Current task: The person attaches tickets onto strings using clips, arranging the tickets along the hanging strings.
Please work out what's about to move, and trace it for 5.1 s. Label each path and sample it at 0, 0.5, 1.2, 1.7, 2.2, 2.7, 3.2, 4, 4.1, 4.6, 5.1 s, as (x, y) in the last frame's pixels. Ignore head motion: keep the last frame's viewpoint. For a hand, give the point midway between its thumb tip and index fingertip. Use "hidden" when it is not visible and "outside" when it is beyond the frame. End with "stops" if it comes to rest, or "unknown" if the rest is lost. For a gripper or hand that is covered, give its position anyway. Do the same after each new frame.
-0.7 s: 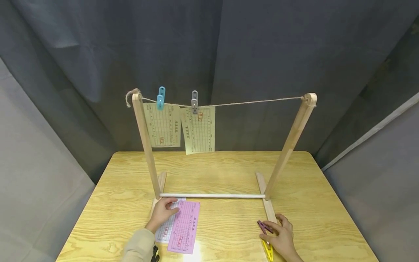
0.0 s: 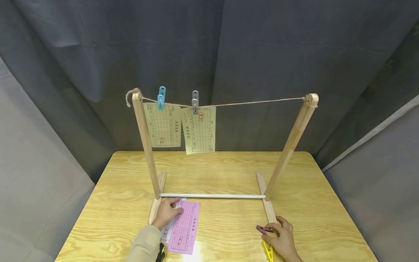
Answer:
pink paper ticket: (185, 227) (184, 228) (184, 228) (184, 228) (185, 225) (189, 218) (192, 212) (196, 201) (197, 199) (205, 191) (212, 180)
purple clothespin: (264, 229) (266, 223) (269, 219) (267, 220) (267, 218) (267, 216) (266, 214) (265, 204) (264, 202) (264, 194) (264, 178)
left hand: (189, 202) (187, 203) (186, 208) (185, 207) (187, 204) (191, 201) (192, 197) (194, 189) (194, 188) (200, 180) (205, 168)
right hand: (268, 229) (270, 222) (273, 216) (272, 215) (272, 214) (271, 211) (270, 208) (269, 198) (269, 197) (270, 189) (270, 176)

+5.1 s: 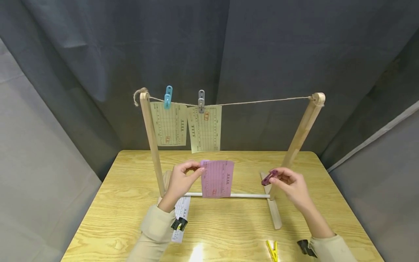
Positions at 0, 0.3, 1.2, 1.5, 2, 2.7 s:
pink paper ticket: (217, 179) (220, 172) (231, 153) (235, 143) (240, 136) (238, 133)
purple clothespin: (269, 178) (271, 169) (274, 144) (278, 133) (278, 116) (259, 92)
left hand: (210, 167) (212, 160) (221, 142) (225, 132) (228, 121) (229, 118)
right hand: (275, 175) (277, 166) (280, 143) (284, 132) (284, 114) (263, 91)

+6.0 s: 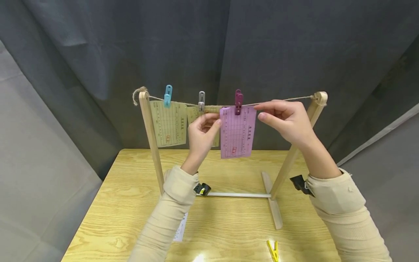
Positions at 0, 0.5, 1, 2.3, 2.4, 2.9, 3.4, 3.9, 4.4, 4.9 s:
left hand: (225, 119) (214, 130) (206, 143) (189, 177) (188, 179) (182, 188) (182, 194) (185, 203) (187, 201) (187, 198)
right hand: (262, 113) (270, 129) (271, 140) (268, 178) (267, 181) (269, 196) (275, 217) (277, 230) (277, 232) (275, 236)

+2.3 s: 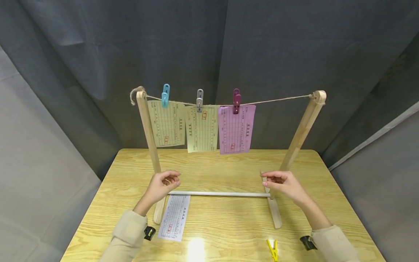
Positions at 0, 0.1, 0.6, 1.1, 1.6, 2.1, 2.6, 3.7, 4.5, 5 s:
white paper ticket: (175, 218) (175, 218) (175, 218) (175, 218) (175, 218) (179, 221) (182, 220) (185, 221) (188, 220) (191, 217)
yellow clothespin: (273, 250) (273, 250) (273, 250) (273, 250) (273, 250) (273, 250) (273, 250) (271, 250) (270, 245) (269, 239)
left hand: (187, 178) (186, 180) (180, 189) (180, 196) (184, 204) (186, 203) (186, 200) (187, 208) (190, 204) (193, 202)
right hand: (267, 178) (267, 182) (269, 198) (275, 218) (277, 232) (277, 234) (275, 238) (276, 242) (275, 235) (274, 229)

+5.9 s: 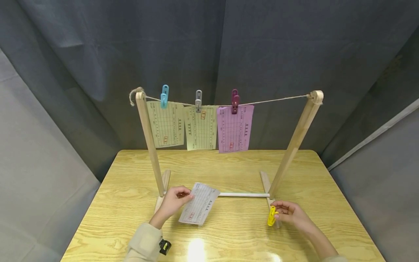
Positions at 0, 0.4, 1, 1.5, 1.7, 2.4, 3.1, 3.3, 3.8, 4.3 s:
white paper ticket: (200, 204) (207, 196) (216, 186) (225, 176) (227, 171) (240, 159) (258, 147) (264, 142) (270, 134) (272, 131)
yellow clothespin: (272, 216) (273, 201) (275, 182) (278, 166) (280, 160) (293, 128) (296, 99) (296, 92) (294, 81) (282, 85)
left hand: (200, 195) (206, 188) (213, 178) (219, 168) (221, 164) (233, 153) (248, 141) (254, 135) (260, 128) (262, 124)
right hand: (277, 208) (279, 194) (281, 177) (285, 161) (287, 155) (301, 123) (306, 95) (304, 90) (301, 77) (289, 81)

